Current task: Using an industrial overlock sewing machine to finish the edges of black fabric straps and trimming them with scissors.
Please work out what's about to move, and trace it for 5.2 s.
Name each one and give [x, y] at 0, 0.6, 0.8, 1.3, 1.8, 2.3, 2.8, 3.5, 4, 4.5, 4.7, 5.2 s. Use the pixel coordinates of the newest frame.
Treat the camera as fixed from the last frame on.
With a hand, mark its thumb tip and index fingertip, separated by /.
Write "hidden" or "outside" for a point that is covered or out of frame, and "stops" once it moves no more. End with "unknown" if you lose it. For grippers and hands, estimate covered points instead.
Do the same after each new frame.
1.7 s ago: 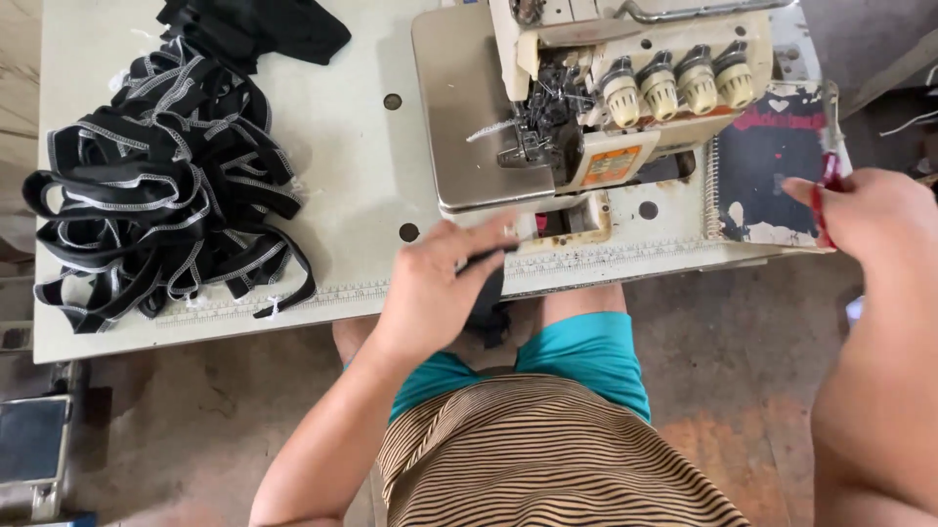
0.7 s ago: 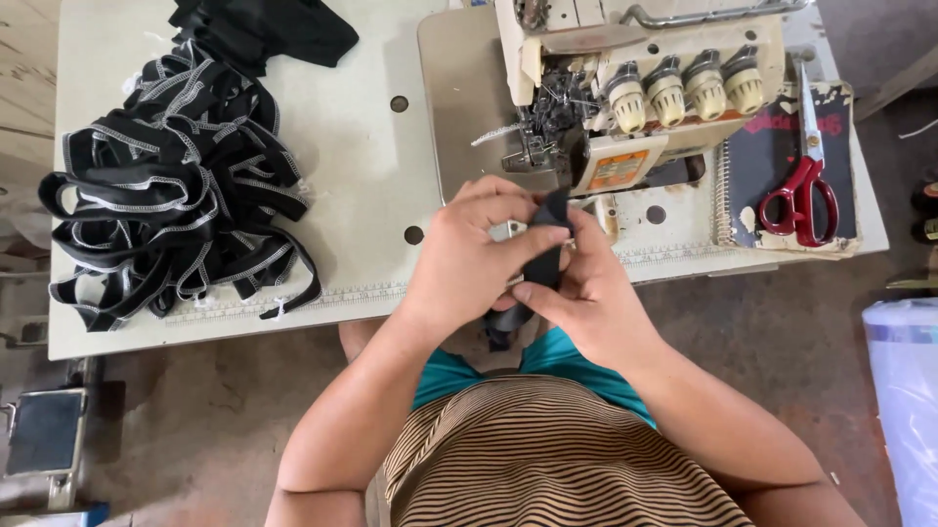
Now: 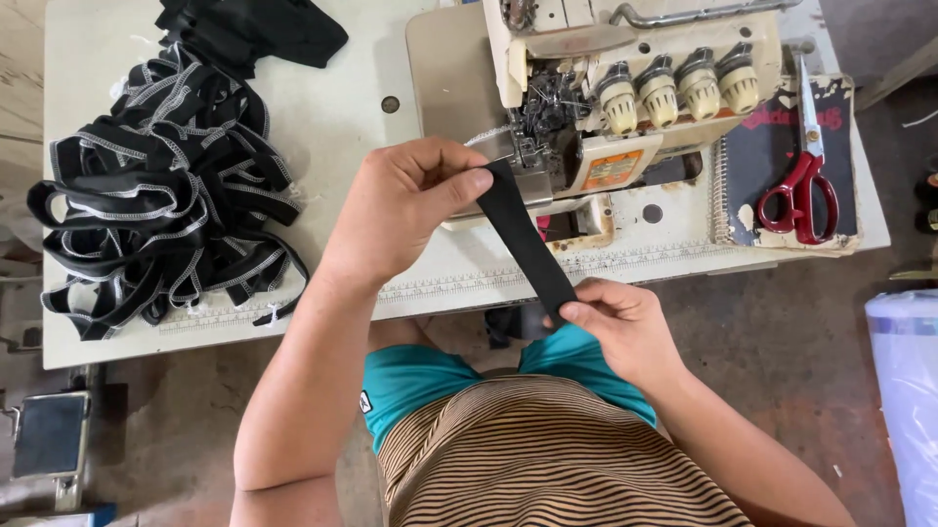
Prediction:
left hand: [486, 181]/[488, 173] [508, 178]/[493, 172] [536, 201]/[516, 173] [536, 191]/[511, 150] [520, 201]/[524, 186] [525, 204]/[528, 191] [518, 198]/[541, 191] [513, 201]/[530, 198] stops
right hand: [552, 311]/[558, 307] [540, 332]/[547, 330] [545, 340]/[560, 341] [542, 332]/[558, 326] [529, 331]/[547, 333] [524, 332]/[547, 335] [528, 339]/[547, 339] [530, 347]/[553, 347] [530, 345]/[547, 343] [524, 322]/[542, 323] [530, 336]/[549, 336] [526, 336]/[545, 338]

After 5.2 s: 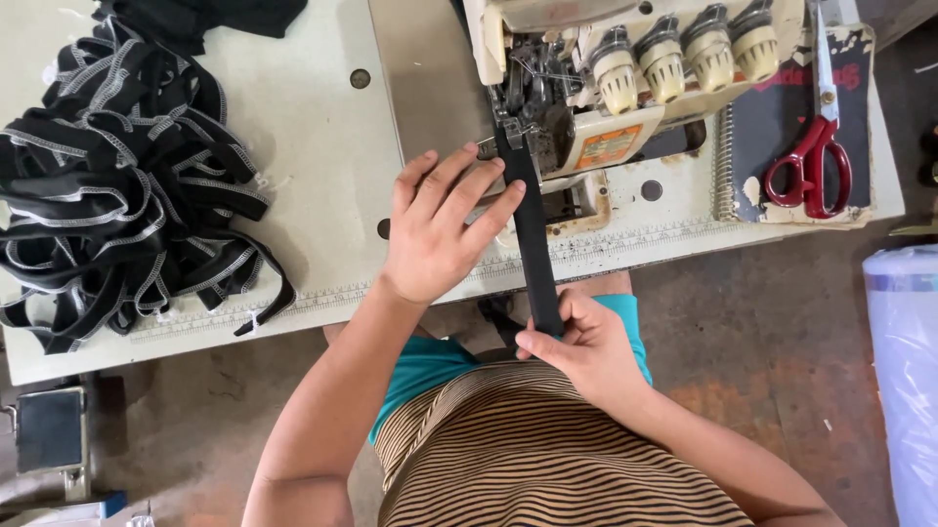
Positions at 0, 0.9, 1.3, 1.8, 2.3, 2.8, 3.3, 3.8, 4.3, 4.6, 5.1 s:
right hand: [520, 336]/[541, 336] [523, 339]/[539, 338] [519, 311]/[539, 312] [527, 347]/[547, 343] [517, 315]/[534, 313] [523, 346]/[540, 341] [520, 314]/[539, 315] [523, 339]/[541, 341] [512, 313]/[531, 315] [522, 338]/[536, 336] [525, 346]/[543, 343]

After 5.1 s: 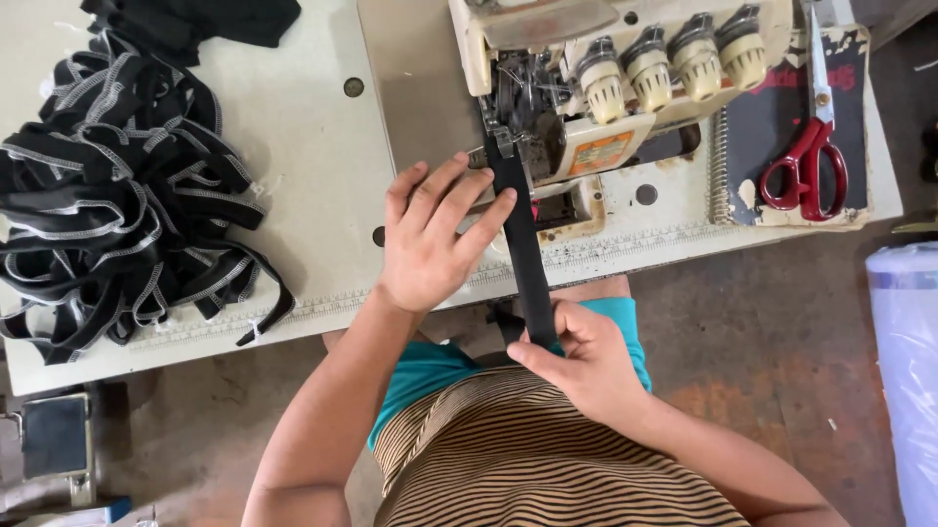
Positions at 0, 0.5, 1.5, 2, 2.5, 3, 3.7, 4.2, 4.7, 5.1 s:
right hand: [519, 354]/[537, 350] [509, 351]/[524, 347] [519, 348]/[541, 340] [524, 337]/[540, 337] [518, 350]/[542, 349] [517, 346]/[537, 343] [524, 362]/[544, 357] [518, 340]/[535, 333] [519, 340]/[528, 334] [514, 334]/[525, 332]

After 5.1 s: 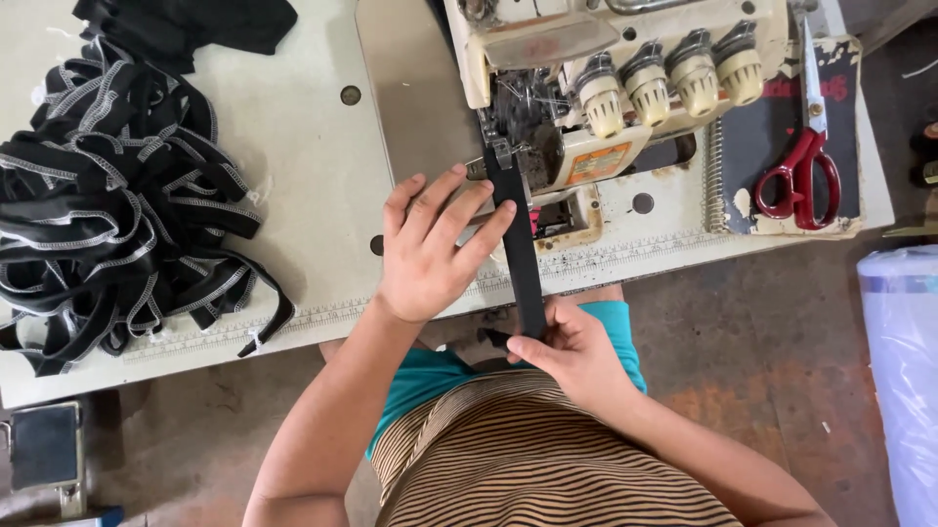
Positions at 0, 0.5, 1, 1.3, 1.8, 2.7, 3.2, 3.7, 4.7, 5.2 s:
right hand: [512, 342]/[523, 341] [515, 349]/[539, 352] [521, 367]/[541, 369] [512, 356]/[536, 364] [516, 366]/[535, 369] [521, 372]/[544, 368] [514, 354]/[532, 353] [510, 341]/[529, 337] [513, 348]/[530, 344] [520, 356]/[540, 352]

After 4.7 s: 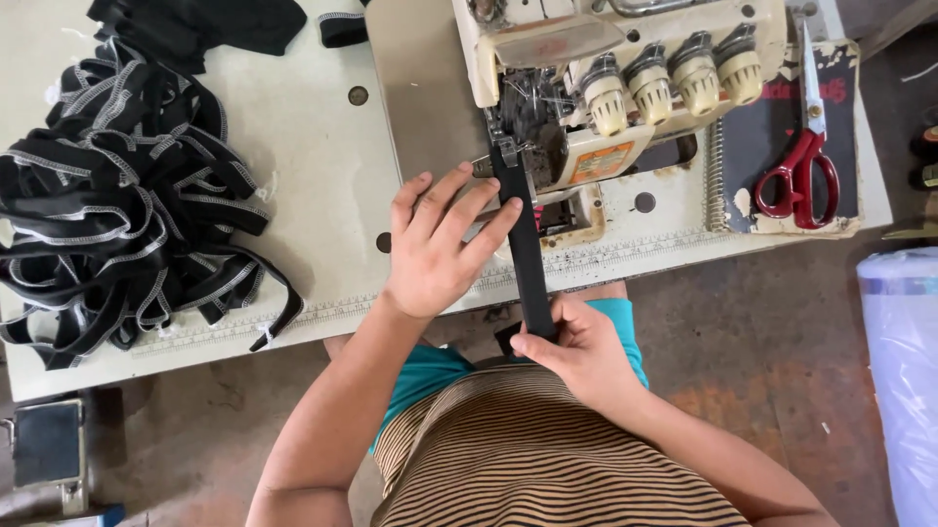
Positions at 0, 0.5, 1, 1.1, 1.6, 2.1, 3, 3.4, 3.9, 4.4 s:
right hand: [517, 342]/[534, 338] [524, 350]/[544, 347] [521, 355]/[543, 358] [519, 354]/[541, 358] [518, 348]/[539, 345] [511, 340]/[529, 338] [509, 320]/[528, 318] [520, 343]/[537, 340] [514, 342]/[534, 345] [507, 328]/[529, 329]

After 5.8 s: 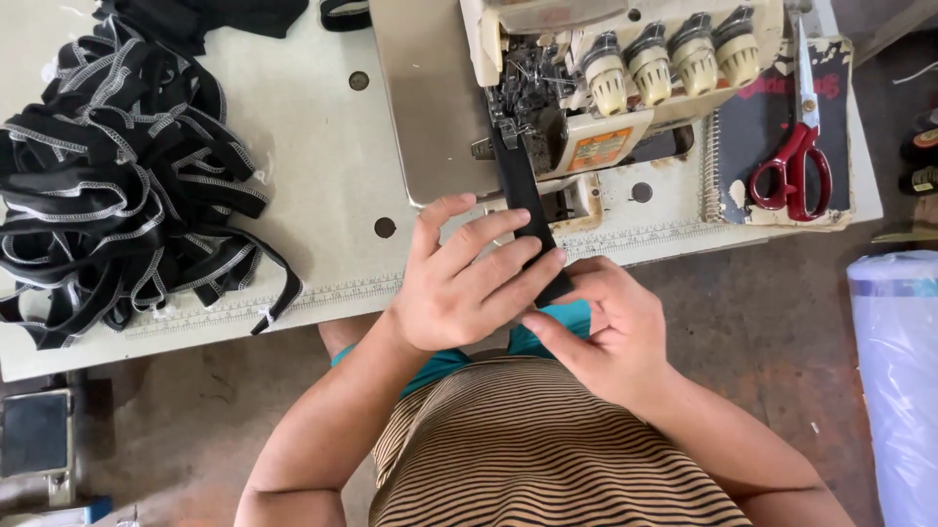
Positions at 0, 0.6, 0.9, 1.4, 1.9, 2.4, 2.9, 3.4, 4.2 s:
red-handled scissors: [803, 135] [803, 135] [803, 135] [803, 135] [803, 135] [803, 135] [803, 135] [807, 167] [497, 275]
black fabric strap: [519, 183] [519, 179] [519, 196] [515, 176] [510, 157] [457, 37] [363, 49] [304, 172] [308, 262]
left hand: [545, 281]/[562, 258] [544, 269]/[566, 265] [432, 156]/[468, 109] [453, 26]/[458, 2] [451, 20]/outside [420, 9]/outside [285, 17]/[285, 37] [192, 187]/[172, 183] [214, 355]/[182, 339]
right hand: [530, 314]/[553, 294] [568, 309]/[558, 302] [545, 330]/[542, 324] [536, 284]/[535, 278] [527, 232]/[528, 224] [510, 190]/[520, 169] [765, 151]/[776, 140] [816, 209]/[797, 217] [551, 339]/[554, 343]

